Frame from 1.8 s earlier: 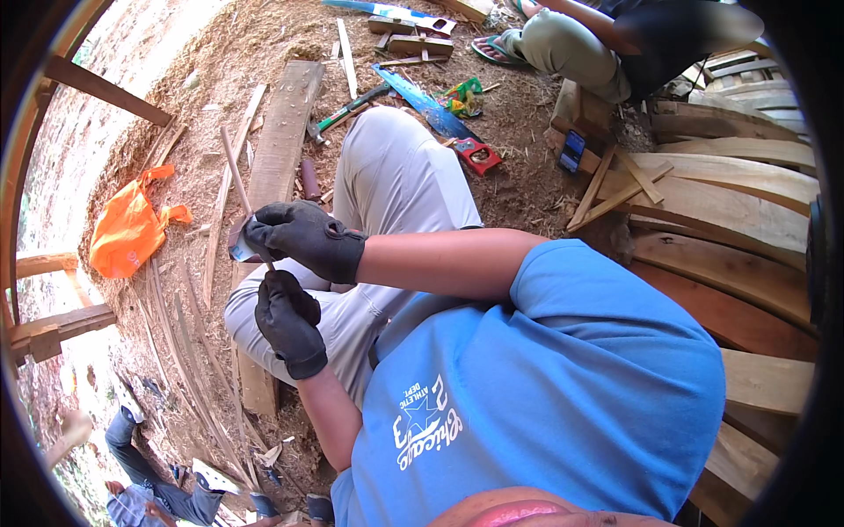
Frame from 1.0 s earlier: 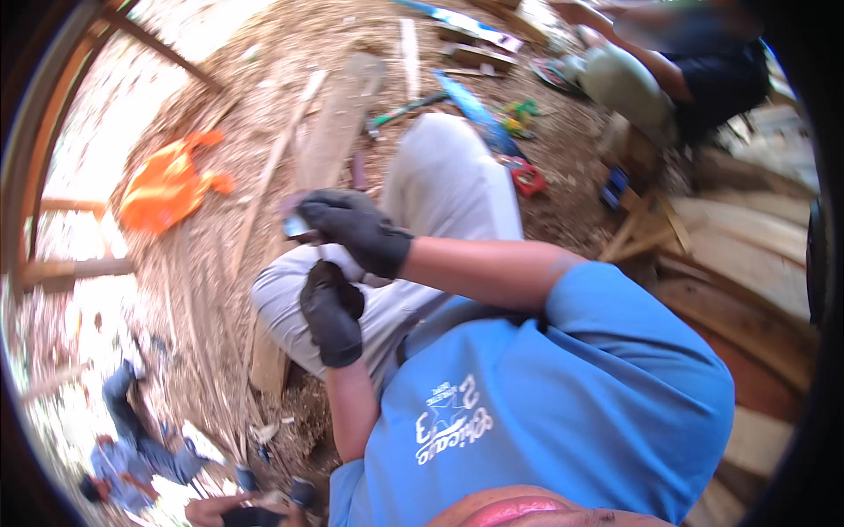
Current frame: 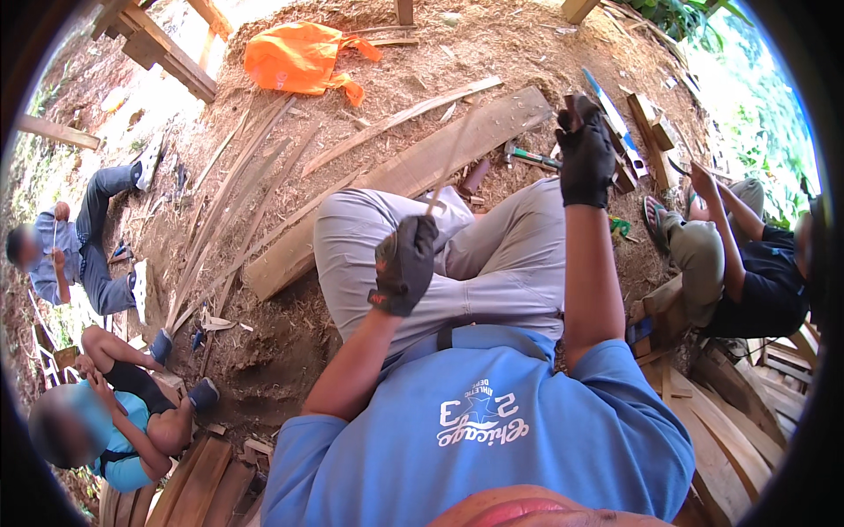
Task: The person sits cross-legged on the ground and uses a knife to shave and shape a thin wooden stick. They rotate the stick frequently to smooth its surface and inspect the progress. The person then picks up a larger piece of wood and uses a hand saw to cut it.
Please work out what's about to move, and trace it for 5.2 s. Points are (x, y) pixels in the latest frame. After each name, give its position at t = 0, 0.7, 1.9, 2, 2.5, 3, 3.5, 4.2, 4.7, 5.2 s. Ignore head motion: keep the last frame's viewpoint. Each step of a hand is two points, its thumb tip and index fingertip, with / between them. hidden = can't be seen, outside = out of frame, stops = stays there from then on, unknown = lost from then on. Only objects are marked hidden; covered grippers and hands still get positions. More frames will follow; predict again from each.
thin wooden stick: (447, 166) (426, 176) (467, 134) (466, 137) (472, 159) (484, 170) (483, 171) (493, 180) (511, 186) (512, 192)
folded piece of sandpaper: (571, 111) (586, 171) (518, 185) (503, 182) (481, 204) (466, 223) (463, 215) (468, 198) (522, 167) (503, 189)
left hand: (423, 224)/(425, 227) (438, 187)/(445, 191) (454, 191)/(475, 200) (452, 203)/(474, 213) (448, 233)/(471, 244) (460, 247)/(474, 245) (458, 245)/(470, 252) (463, 257)/(471, 247) (466, 252)/(468, 249) (470, 255)/(466, 244)
right hand: (585, 112)/(577, 98) (579, 185)/(581, 162) (533, 179)/(519, 170) (516, 175)/(500, 166) (487, 201)/(476, 203) (482, 207)/(467, 218) (483, 205)/(461, 214) (487, 203)/(475, 206) (535, 172)/(515, 163) (512, 194)/(501, 191)

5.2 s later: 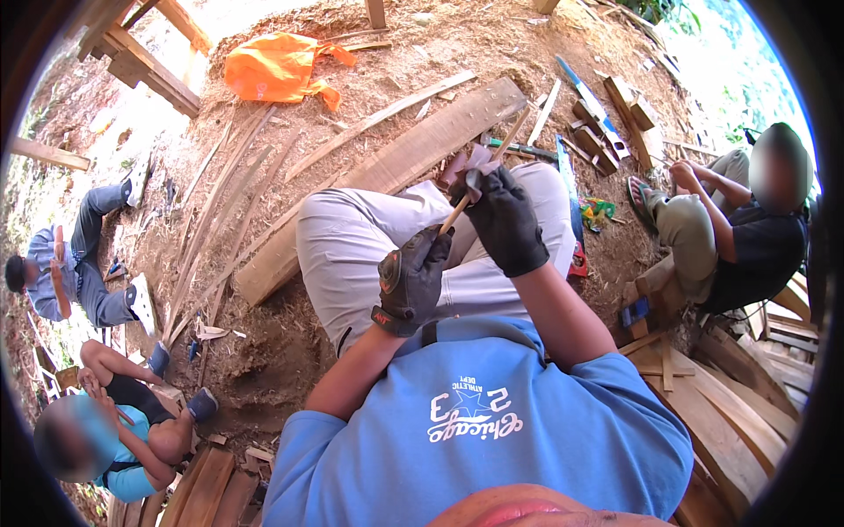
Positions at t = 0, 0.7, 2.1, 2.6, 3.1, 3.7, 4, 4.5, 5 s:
thin wooden stick: (481, 174) (474, 201) (455, 193) (466, 174) (460, 199) (455, 193) (456, 179) (454, 181) (461, 180)
folded piece of sandpaper: (472, 171) (500, 152) (486, 137) (445, 179) (481, 152) (477, 143) (431, 194) stops
left hand: (444, 239)/(441, 230) (436, 244)/(436, 242) (421, 244)/(423, 239) (428, 235)/(429, 235) (427, 245)/(428, 245) (419, 242)/(425, 244) (419, 236)/(423, 242) (422, 234)/(423, 241) (424, 229)/(432, 237)
right hand: (482, 176)/(471, 174) (506, 162)/(491, 150) (492, 153)/(490, 130) (464, 185)/(447, 172) (491, 154)/(475, 142) (478, 151)/(464, 143) (445, 197)/(430, 185) (442, 201)/(428, 192) (449, 206)/(435, 198)

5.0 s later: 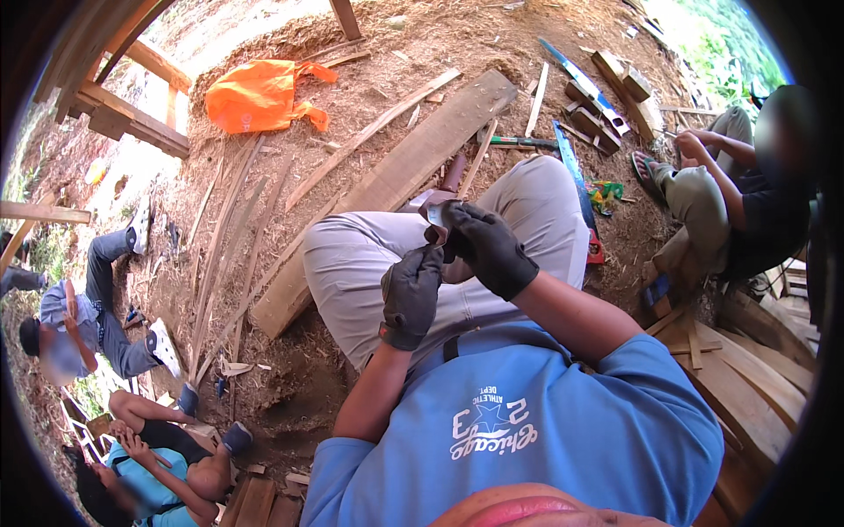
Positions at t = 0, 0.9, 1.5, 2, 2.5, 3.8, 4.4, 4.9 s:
thin wooden stick: (463, 191) (400, 193) (457, 170) (478, 193) (474, 190) (471, 209) (457, 201) (459, 197)
folded piece of sandpaper: (434, 213) (502, 113) (445, 175) (482, 138) (467, 166) (472, 180) (462, 157) (451, 197)
left hand: (432, 248)/(441, 254) (376, 230)/(373, 235) (383, 190)/(381, 178) (460, 236)/(470, 251) (461, 235)/(472, 252) (452, 261)/(451, 252) (447, 243)/(452, 248) (440, 248)/(450, 244)
right hand: (455, 220)/(439, 212) (509, 127)/(502, 112) (452, 184)/(441, 180) (492, 143)/(475, 138) (478, 174)/(463, 166) (475, 190)/(458, 189) (456, 191)/(442, 196) (459, 225)/(446, 218)

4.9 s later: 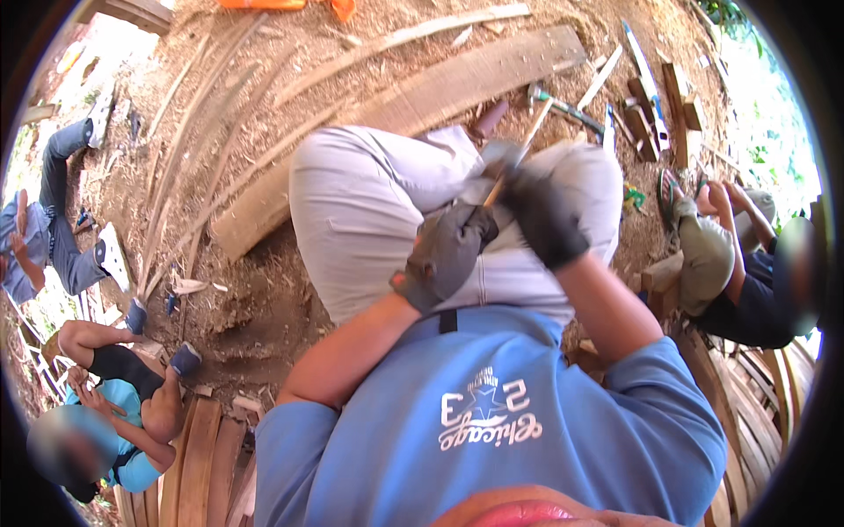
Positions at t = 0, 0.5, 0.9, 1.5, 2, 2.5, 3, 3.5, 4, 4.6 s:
thin wooden stick: (512, 165) (462, 145) (443, 147) (430, 169) (443, 68) (461, 85) (470, 68) (476, 88) (480, 86) (473, 88)
folded piece of sandpaper: (500, 158) (585, 140) (537, 210) (662, 175) (644, 200) (650, 206) (641, 186) (582, 107) (573, 95) (573, 95)
left hand: (474, 219)/(484, 216) (437, 196)/(445, 208) (425, 204)/(440, 220) (433, 216)/(446, 211) (449, 81)/(452, 90) (469, 107)/(471, 115) (453, 86)/(441, 84) (444, 103)/(430, 83) (448, 112)/(442, 100) (441, 41)/(432, 23)
right hand: (498, 195)/(484, 179) (584, 141)/(571, 132) (527, 215)/(518, 201) (643, 176)/(634, 170) (633, 200)/(631, 195) (637, 211)/(635, 204) (631, 185)/(631, 185) (583, 118)/(592, 120) (493, 90)/(489, 81) (485, 81)/(481, 82)

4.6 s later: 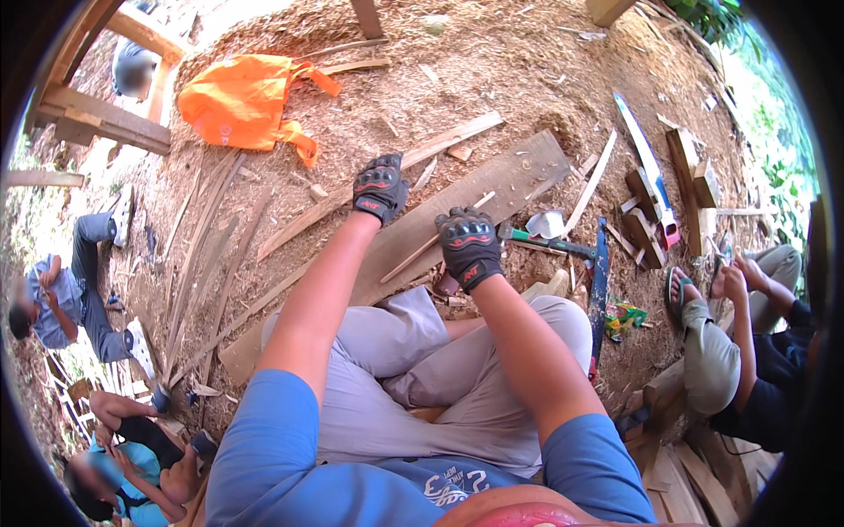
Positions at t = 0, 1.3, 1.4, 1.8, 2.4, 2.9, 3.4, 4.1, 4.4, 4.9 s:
thin wooden stick: (437, 238) (459, 186) (451, 169) (381, 167) (367, 164) (377, 125) (403, 109) (473, 368) (471, 336) (476, 306)
long narrow wooden slat: (377, 177) (260, 166) (265, 173) (300, 193) (306, 223) (332, 185) (343, 170) (345, 336) (354, 323) (383, 319)
left hand: (406, 181)/(396, 158) (281, 150)/(280, 133) (289, 157)/(290, 138) (326, 188)/(339, 167) (326, 253)/(331, 193) (328, 230)/(339, 186) (342, 228)/(348, 182) (363, 354)/(371, 324) (366, 354)/(379, 327) (416, 357)/(417, 327)
right hand: (449, 230)/(447, 228) (454, 216)/(464, 212) (432, 218)/(445, 214) (344, 233)/(351, 218) (326, 256)/(325, 243) (312, 230)/(327, 220) (328, 226)/(344, 211) (609, 413)/(733, 339) (582, 359)/(651, 308) (549, 268)/(593, 213)

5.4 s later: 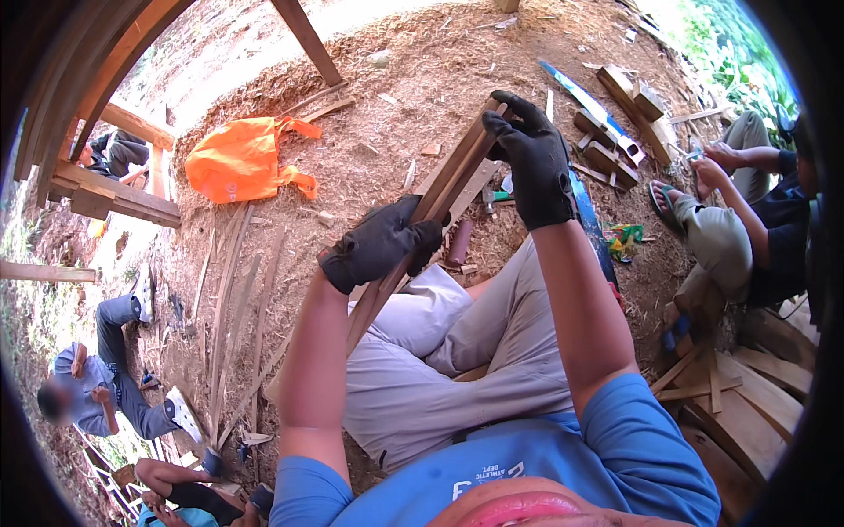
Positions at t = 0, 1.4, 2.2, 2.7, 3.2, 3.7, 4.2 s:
thin wooden stick: (459, 182) (444, 179) (417, 180) stops
long narrow wooden slat: (411, 237) (415, 204) (393, 203) stops
left hand: (440, 223)/(437, 223) (406, 227)/(402, 230) (376, 237)/(372, 239) stops
right hand: (489, 116)/(493, 100) (475, 130)/(489, 120) (445, 124)/(460, 114) (445, 124)/(463, 117) (441, 126)/(458, 112) (442, 125)/(457, 115) (441, 127)/(456, 118)

